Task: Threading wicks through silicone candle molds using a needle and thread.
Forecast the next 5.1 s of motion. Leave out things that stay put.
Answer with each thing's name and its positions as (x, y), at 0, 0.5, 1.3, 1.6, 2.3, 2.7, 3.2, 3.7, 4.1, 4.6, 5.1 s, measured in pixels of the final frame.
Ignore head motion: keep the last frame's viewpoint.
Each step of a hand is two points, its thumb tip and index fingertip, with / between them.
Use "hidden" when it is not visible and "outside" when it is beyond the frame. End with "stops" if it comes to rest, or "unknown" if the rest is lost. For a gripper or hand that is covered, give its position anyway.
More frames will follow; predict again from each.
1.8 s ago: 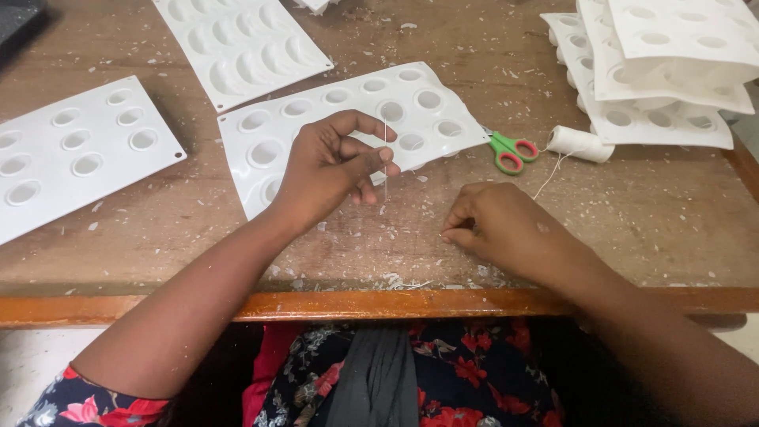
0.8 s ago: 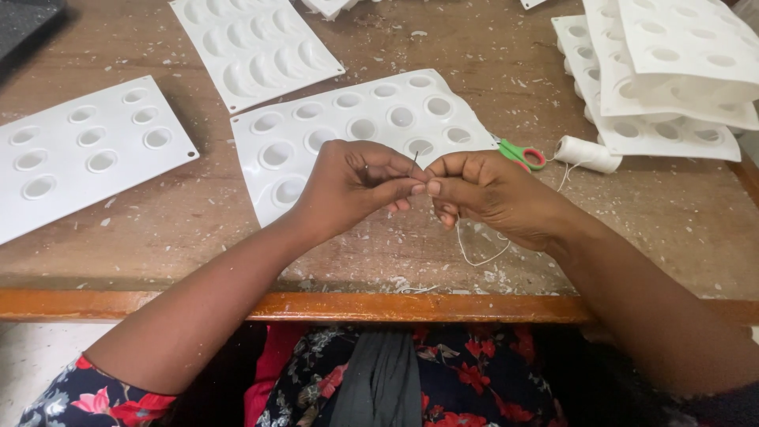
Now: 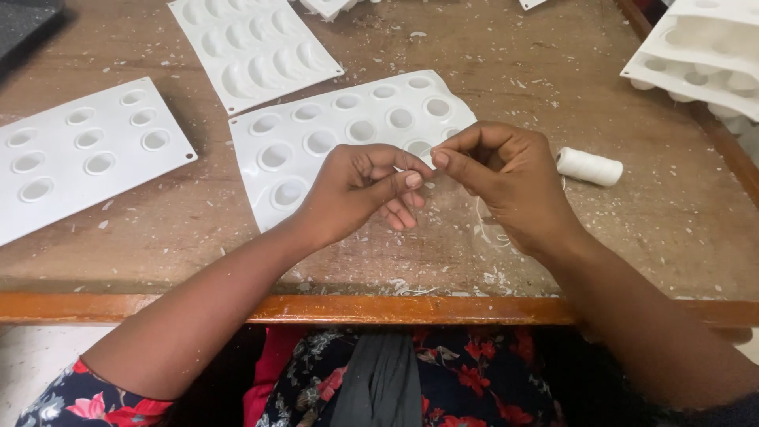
long metal needle: (410, 185) (420, 188) (418, 188) (419, 188) (420, 190) (420, 195) (424, 205) (411, 209) (409, 211) (446, 222) (501, 112)
white wick thread: (483, 228) (467, 236) (465, 241) (467, 241) (467, 241) (462, 241) (459, 238) (407, 179) (421, 176) (422, 178) (497, 218)
left hand: (416, 182)/(426, 177) (422, 189)/(435, 188) (420, 192)/(428, 196) (418, 192)/(426, 196) (418, 194)/(425, 201) (423, 201)/(431, 202) (417, 180)/(424, 169) (407, 166)/(399, 159) (411, 170)/(414, 166) (410, 175)/(417, 171) (391, 161)/(374, 147)
right hand: (438, 159)/(436, 160) (433, 180)/(432, 173) (430, 187)/(429, 178) (429, 187)/(429, 177) (432, 187)/(428, 177) (429, 184)/(431, 182) (426, 183)/(435, 183) (417, 191)/(414, 193) (421, 187)/(415, 188) (439, 186)/(427, 172) (495, 147)/(478, 159)

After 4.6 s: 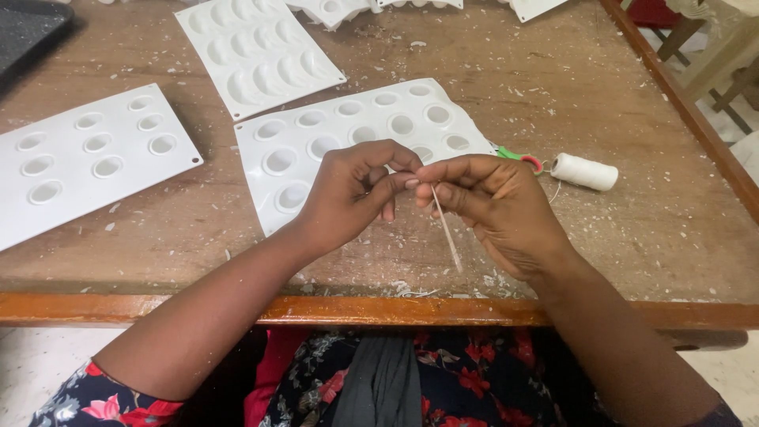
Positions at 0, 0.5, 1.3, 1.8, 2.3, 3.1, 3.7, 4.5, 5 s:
long metal needle: (446, 225) (500, 119) (383, 204) (374, 212) (374, 209) (358, 191) (355, 162) (370, 155) (373, 166)
white wick thread: (422, 183) (496, 222) (514, 236) (503, 242) (508, 239) (475, 225) (401, 216) stops
left hand: (411, 179)/(418, 175) (392, 166)/(376, 152) (347, 152)/(349, 163) (348, 145)/(346, 157) (352, 155)/(342, 154) (359, 169)/(343, 155) (352, 168)/(346, 136) (356, 205)/(355, 192) (337, 207)/(354, 199)
right hand: (439, 190)/(428, 176) (494, 153)/(478, 164) (395, 229)/(376, 215) (388, 236)/(370, 223) (385, 227)/(366, 222) (353, 190)/(344, 199) (395, 170)/(392, 177) (374, 159)/(377, 142) (377, 156)/(376, 158)

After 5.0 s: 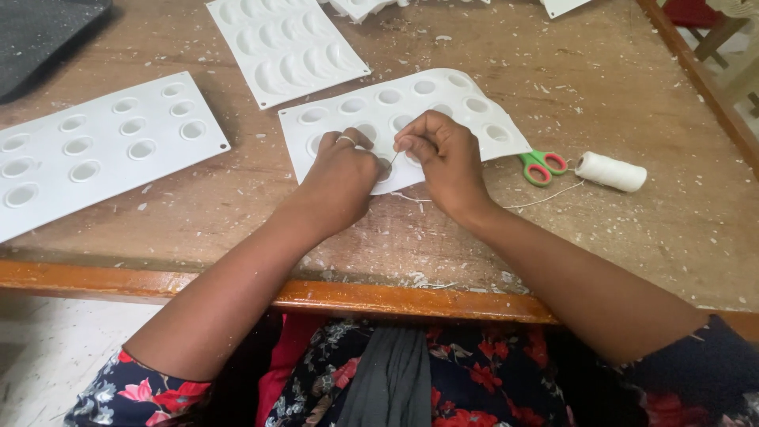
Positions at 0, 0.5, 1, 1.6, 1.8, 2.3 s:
long metal needle: (397, 152) (446, 129) (411, 189) (430, 201) (431, 203) (438, 194)
white wick thread: (425, 200) (428, 194) (393, 193) (413, 209) stops
left hand: (360, 193)/(377, 185) (356, 191)/(371, 186) (377, 186)/(380, 167) stops
right hand: (402, 142)/(400, 145) (468, 83)/(467, 88) (405, 204)/(399, 193) (437, 212)/(425, 213) (442, 217)/(430, 218) (450, 215)/(442, 220)

